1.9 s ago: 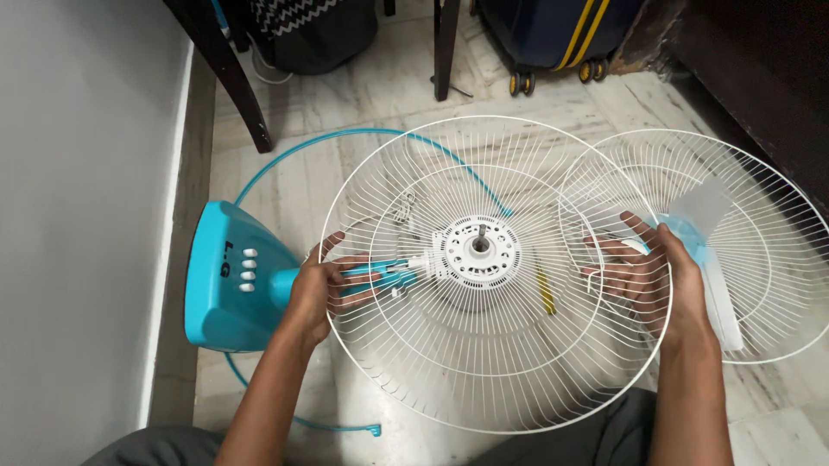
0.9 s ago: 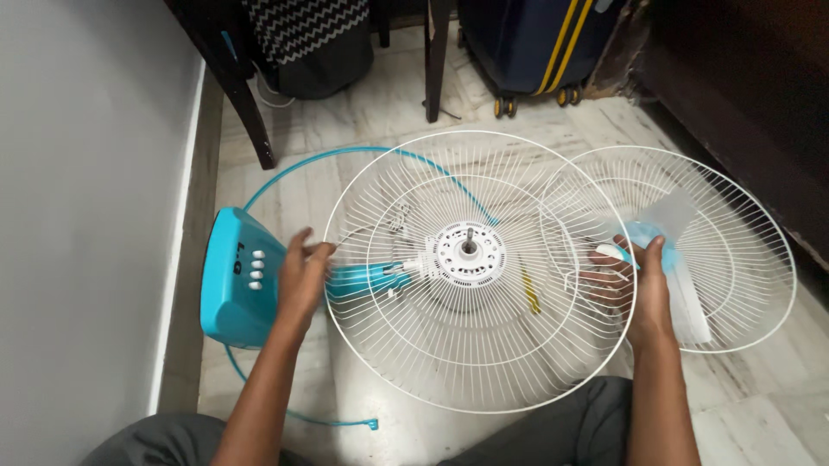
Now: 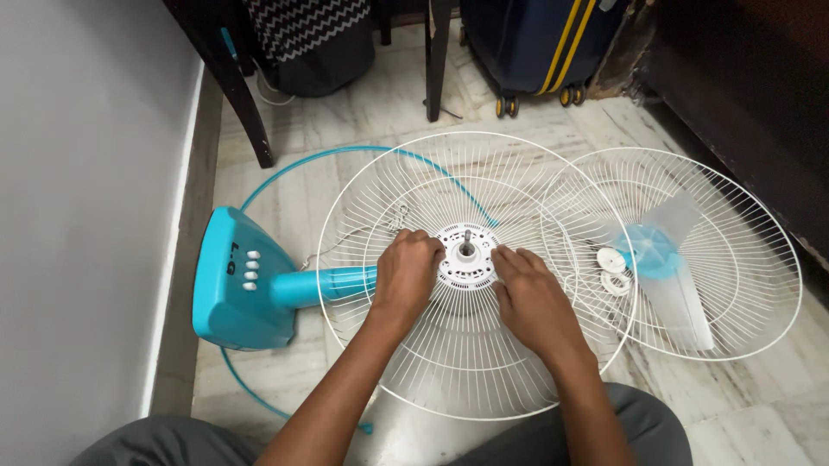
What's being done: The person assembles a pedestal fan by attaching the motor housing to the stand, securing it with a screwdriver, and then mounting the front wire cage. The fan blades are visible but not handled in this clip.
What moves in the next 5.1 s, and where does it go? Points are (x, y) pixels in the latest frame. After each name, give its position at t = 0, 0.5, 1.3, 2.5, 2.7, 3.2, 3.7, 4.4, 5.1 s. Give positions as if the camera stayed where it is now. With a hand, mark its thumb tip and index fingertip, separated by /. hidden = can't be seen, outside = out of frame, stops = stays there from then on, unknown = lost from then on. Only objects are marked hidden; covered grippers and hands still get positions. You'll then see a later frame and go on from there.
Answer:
white plastic ring lock nut: (615, 281) (615, 281) (613, 277) (481, 233) (477, 241) (475, 251) stops
left hand: (438, 256)/(439, 252) (441, 258)/(442, 253) (449, 275)/(445, 246) (448, 280)/(444, 248) (450, 283)/(445, 250) (452, 283)/(448, 252) (455, 283)/(453, 242) stops
right hand: (496, 284)/(495, 253) (494, 285)/(501, 246) (599, 281)/(620, 282) (468, 254)/(484, 206) (465, 262)/(480, 219) (464, 272)/(480, 232) (466, 270)/(480, 231) (466, 269)/(482, 233) (476, 283)/(495, 251)

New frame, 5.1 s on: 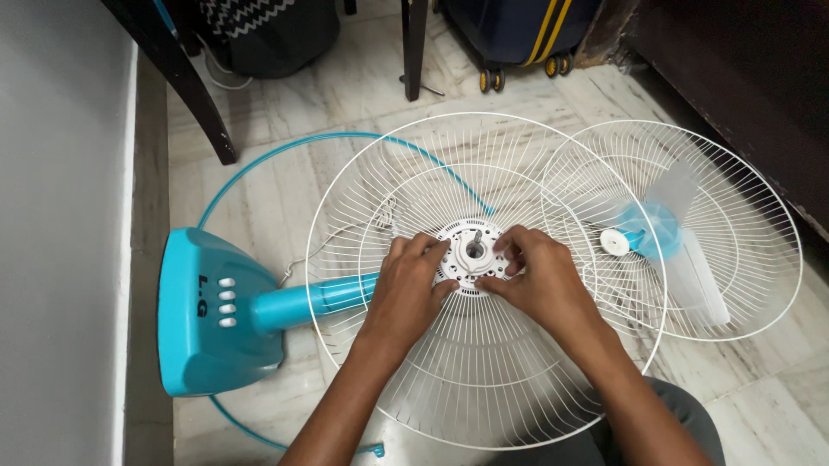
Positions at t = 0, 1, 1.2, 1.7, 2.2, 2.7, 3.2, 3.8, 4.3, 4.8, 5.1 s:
right hand: (480, 290)/(497, 252) (480, 284)/(496, 253) (482, 288)/(492, 233) (481, 289)/(494, 244) (481, 291)/(492, 240) (480, 292)/(489, 240) (480, 290)/(486, 238) (480, 290)/(496, 252) (482, 290)/(496, 253) (482, 291)/(503, 261) (482, 291)/(486, 240)

